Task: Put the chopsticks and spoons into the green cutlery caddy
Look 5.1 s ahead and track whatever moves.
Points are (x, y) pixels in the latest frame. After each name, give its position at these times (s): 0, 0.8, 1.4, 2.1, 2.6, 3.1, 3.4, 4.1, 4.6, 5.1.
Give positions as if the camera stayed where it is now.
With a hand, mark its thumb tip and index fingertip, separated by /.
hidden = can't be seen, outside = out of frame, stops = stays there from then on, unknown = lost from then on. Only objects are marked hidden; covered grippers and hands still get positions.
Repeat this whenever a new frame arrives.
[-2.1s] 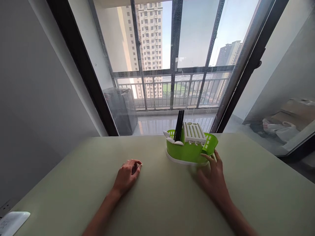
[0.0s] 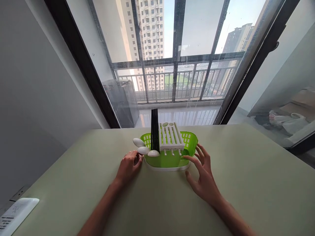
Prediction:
bundle of black chopsticks: (155, 132) (155, 133) (155, 133) (154, 133) (154, 133) (150, 133) (149, 133) (135, 126) (114, 141) (97, 184)
left hand: (142, 157)/(139, 162) (141, 157)/(138, 161) (129, 134)/(129, 133) (162, 123)/(154, 117) (160, 123)/(157, 122) (157, 124)/(154, 123) (152, 123)/(150, 123) (126, 114)/(127, 115) (101, 130)/(102, 128) (105, 161)/(106, 160)
right hand: (187, 170)/(183, 159) (188, 168)/(184, 162) (201, 160)/(204, 151) (199, 159)/(202, 153) (199, 160)/(201, 154) (199, 160)/(201, 155) stops

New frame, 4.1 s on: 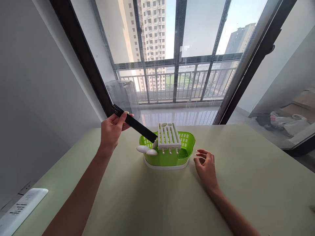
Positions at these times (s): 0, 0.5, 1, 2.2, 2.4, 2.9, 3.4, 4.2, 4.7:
bundle of black chopsticks: (135, 124) (116, 138) (101, 177) (87, 188) (84, 193) (84, 205) (86, 205) (80, 217) (80, 217)
left hand: (128, 113)/(128, 114) (104, 127)/(106, 126) (108, 156)/(109, 156) (101, 167)/(99, 164) (100, 170)/(97, 167) (102, 177)/(99, 173) (104, 177)/(100, 174) (142, 165)/(142, 135) (156, 156)/(157, 146)

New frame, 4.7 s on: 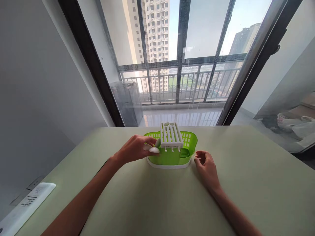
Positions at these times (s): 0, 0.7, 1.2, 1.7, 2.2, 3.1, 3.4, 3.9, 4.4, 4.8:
bunch of white spoons: (154, 148) (154, 142) (154, 143) (154, 142) (148, 135) (109, 189) (111, 190) (113, 190) (117, 184) (117, 184)
left hand: (158, 154)/(160, 145) (157, 144)/(156, 142) (158, 146)/(159, 134) (159, 148)/(161, 140) (152, 133)/(146, 130) (119, 180)/(115, 176) (122, 182)/(119, 175) (122, 185)/(119, 175) (139, 155)/(134, 139) (200, 138)/(185, 119)

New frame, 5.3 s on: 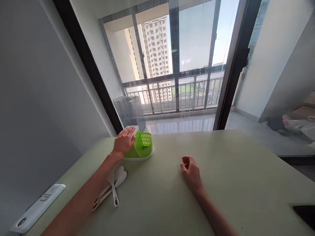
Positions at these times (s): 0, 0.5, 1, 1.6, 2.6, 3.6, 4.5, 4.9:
green cutlery caddy: (134, 145) (122, 145) stops
left hand: (135, 135)/(137, 127) (126, 138)/(127, 129) (172, 174)/(175, 163) (165, 185)/(166, 190) (168, 189)/(167, 193) stops
right hand: (183, 163)/(182, 160) (181, 164)/(179, 162) (177, 168)/(173, 171) (177, 173)/(178, 180) stops

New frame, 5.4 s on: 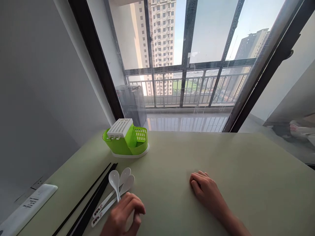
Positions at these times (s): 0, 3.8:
right hand: (193, 180)/(194, 189) (185, 193)/(182, 197)

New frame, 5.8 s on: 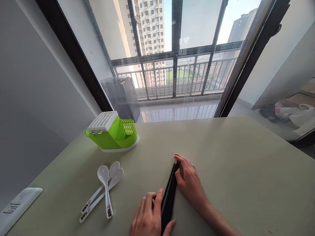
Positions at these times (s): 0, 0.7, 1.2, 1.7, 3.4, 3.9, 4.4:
bunch of white spoons: (106, 187) (104, 185) (104, 183) (107, 181) (168, 200) (193, 211) (221, 205)
left hand: (163, 215)/(160, 188) (111, 187)/(101, 175) (109, 188)/(98, 176) (105, 190)/(102, 184) unknown
right hand: (180, 169)/(173, 157) (183, 160)/(175, 154) (190, 156)/(184, 156) (188, 169)/(183, 172) (159, 193)/(154, 182) (185, 190)/(179, 199) (207, 183)/(213, 199)

